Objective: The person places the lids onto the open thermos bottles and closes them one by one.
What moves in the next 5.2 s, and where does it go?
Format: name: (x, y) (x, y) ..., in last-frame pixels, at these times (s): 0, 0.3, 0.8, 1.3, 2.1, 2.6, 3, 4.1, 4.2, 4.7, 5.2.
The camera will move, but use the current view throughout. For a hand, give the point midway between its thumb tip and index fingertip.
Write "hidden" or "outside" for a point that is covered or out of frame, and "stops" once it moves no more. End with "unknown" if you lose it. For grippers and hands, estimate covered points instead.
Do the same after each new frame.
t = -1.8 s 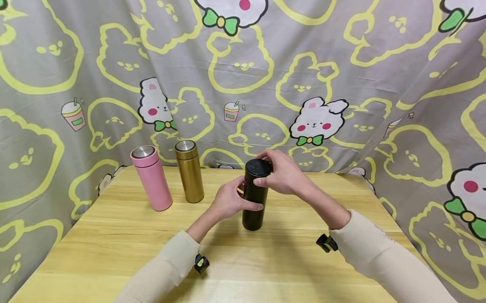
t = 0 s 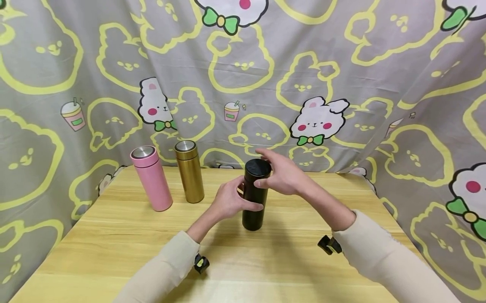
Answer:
black thermos bottle: (254, 204) (254, 205) (254, 205) (254, 205) (254, 205) (253, 204) (231, 201) (183, 196) stops
black thermos lid: (257, 170) (257, 170) (258, 170) (258, 170) (258, 170) (255, 170) (229, 166) (176, 164) stops
left hand: (258, 198) (258, 199) (258, 199) (258, 199) (258, 199) (257, 199) (234, 193) (183, 190) (182, 190) (180, 190) (177, 219)
right hand: (256, 167) (255, 170) (254, 170) (255, 170) (255, 170) (255, 169) (261, 173) (280, 186) (281, 187) (281, 189) (287, 192)

